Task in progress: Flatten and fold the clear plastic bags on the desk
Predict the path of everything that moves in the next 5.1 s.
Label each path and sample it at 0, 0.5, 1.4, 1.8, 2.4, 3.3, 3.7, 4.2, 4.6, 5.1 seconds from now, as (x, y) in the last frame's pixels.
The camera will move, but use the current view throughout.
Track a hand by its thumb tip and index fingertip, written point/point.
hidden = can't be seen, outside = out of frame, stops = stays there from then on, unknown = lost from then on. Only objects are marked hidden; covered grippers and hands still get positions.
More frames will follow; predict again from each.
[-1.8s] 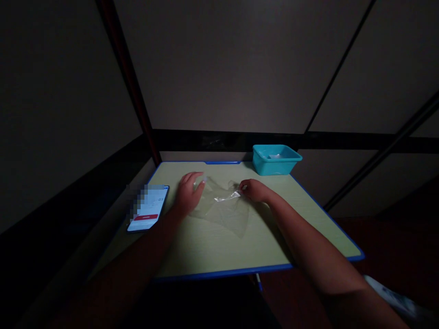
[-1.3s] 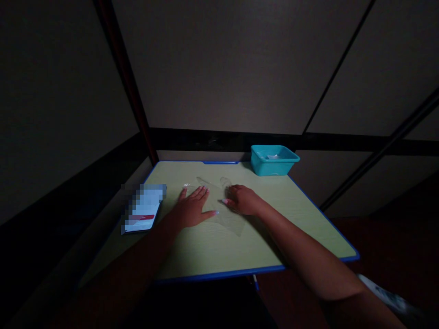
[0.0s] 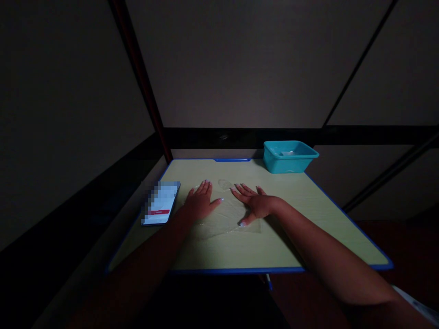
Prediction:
clear plastic bag: (225, 212) (229, 210) (230, 216) stops
left hand: (221, 199)/(213, 184) (234, 228)/(232, 195) (230, 245)/(240, 208) (233, 243)/(242, 208) (237, 245)/(250, 217) unknown
right hand: (241, 228)/(232, 190) (250, 224)/(240, 187) (230, 193)/(224, 185) (237, 188)/(232, 182) (234, 189)/(232, 183) (236, 189)/(234, 180) (238, 190)/(240, 188) (233, 193)/(235, 189) (238, 189)/(245, 186) (242, 179)/(242, 173)

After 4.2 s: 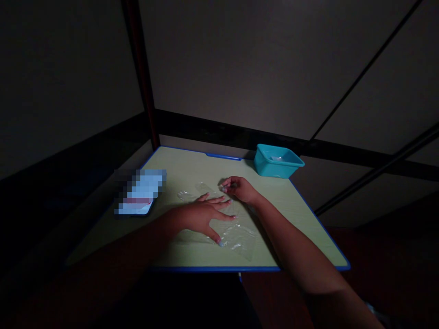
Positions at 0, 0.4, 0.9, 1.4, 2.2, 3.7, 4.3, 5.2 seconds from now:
clear plastic bag: (217, 216) (217, 216) (217, 214) (216, 205) (215, 199) (221, 196) stops
right hand: (222, 191)/(223, 187) (227, 187)/(234, 185) (233, 178)/(234, 171) (232, 178)/(232, 173) (225, 193)/(225, 179) (232, 187)/(234, 171) (234, 191)/(236, 178) (229, 207)/(231, 178)

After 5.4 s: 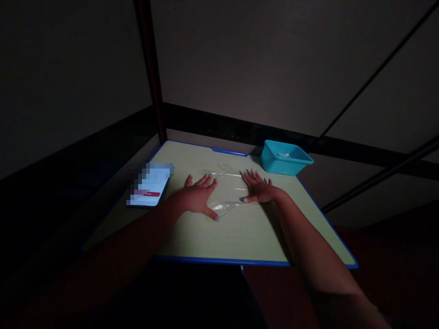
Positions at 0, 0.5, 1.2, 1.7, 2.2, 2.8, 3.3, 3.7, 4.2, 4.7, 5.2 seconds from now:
clear plastic bag: (226, 190) (213, 196) (213, 198) (216, 202) (217, 206) (217, 205) (217, 205) (217, 205) (217, 209) stops
left hand: (218, 218)/(219, 180) (239, 209)/(237, 184) (212, 181)/(198, 167) (233, 229)/(242, 207) (234, 235)/(247, 215) (234, 235)/(247, 215) (233, 235)/(247, 215) (234, 235)/(247, 216) (237, 236)/(248, 214) unknown
right hand: (241, 199)/(244, 172) (222, 203)/(224, 177) (226, 207)/(229, 176) (235, 186)/(217, 176) (229, 183)/(220, 177) (244, 170)/(221, 174) (226, 188)/(216, 183) (231, 182)/(230, 169) (231, 188)/(219, 185) (222, 185)/(215, 176) (228, 179)/(223, 170)

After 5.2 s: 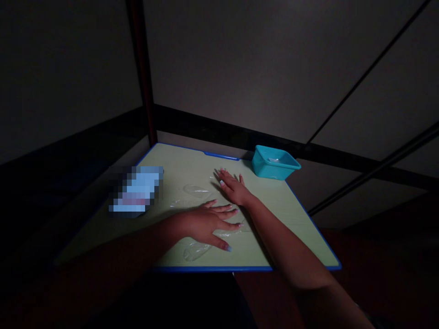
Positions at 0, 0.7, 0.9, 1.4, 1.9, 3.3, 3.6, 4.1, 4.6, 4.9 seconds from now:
clear plastic bag: (209, 216) (210, 216) (210, 216) (211, 207) (212, 205) (210, 198) stops
right hand: (220, 184)/(215, 174) (227, 178)/(223, 175) (233, 185)/(236, 185) (228, 193)/(231, 187) (232, 181)/(232, 175) (218, 194)/(217, 181) (223, 188)/(224, 174) (218, 195)/(219, 179) (221, 193)/(221, 179) (216, 201)/(216, 184)

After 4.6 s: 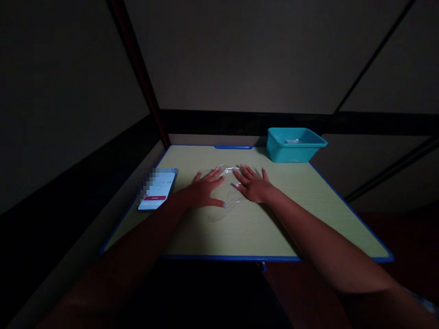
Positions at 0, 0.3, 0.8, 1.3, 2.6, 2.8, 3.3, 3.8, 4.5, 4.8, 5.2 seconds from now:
left hand: (224, 205)/(226, 177) (224, 215)/(227, 181) (223, 216)/(231, 188) (222, 192)/(220, 175) (197, 154)/(204, 153) (194, 152)/(203, 154) (199, 153)/(209, 161) (223, 196)/(219, 190) (218, 194)/(217, 193) (215, 169)/(215, 174) (218, 163)/(218, 186)
right hand: (235, 184)/(234, 170) (230, 192)/(229, 176) (232, 188)/(227, 174) (230, 185)/(229, 170) (218, 220)/(210, 210) (217, 241)/(204, 229) (215, 231)/(202, 224) (220, 192)/(224, 201) (225, 192)/(233, 199) (223, 191)/(224, 198) (225, 188)/(216, 195)

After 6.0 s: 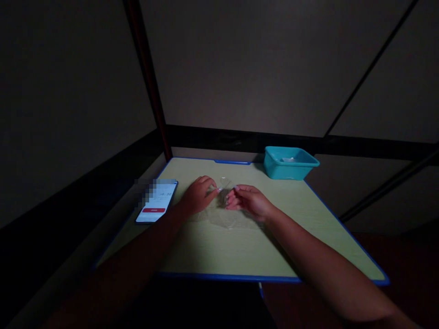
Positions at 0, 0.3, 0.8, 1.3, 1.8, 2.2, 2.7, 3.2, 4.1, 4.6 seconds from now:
clear plastic bag: (226, 205) (226, 206) (226, 209) stops
left hand: (219, 190)/(218, 190) (225, 215)/(232, 199) (225, 225)/(231, 200) (224, 213)/(224, 195) (225, 200)/(230, 194) (224, 195)/(227, 188) (223, 194)/(226, 191) (223, 191)/(224, 192) (214, 178)/(213, 192) (231, 214)/(239, 197)
right hand: (233, 187)/(229, 196) (243, 181)/(243, 183) (239, 188)/(235, 181) (233, 193)/(227, 188) (236, 188)/(229, 187) (241, 181)/(237, 193) (249, 175)/(243, 190) (244, 179)/(241, 191) (242, 194)/(248, 197) (239, 183)/(237, 191)

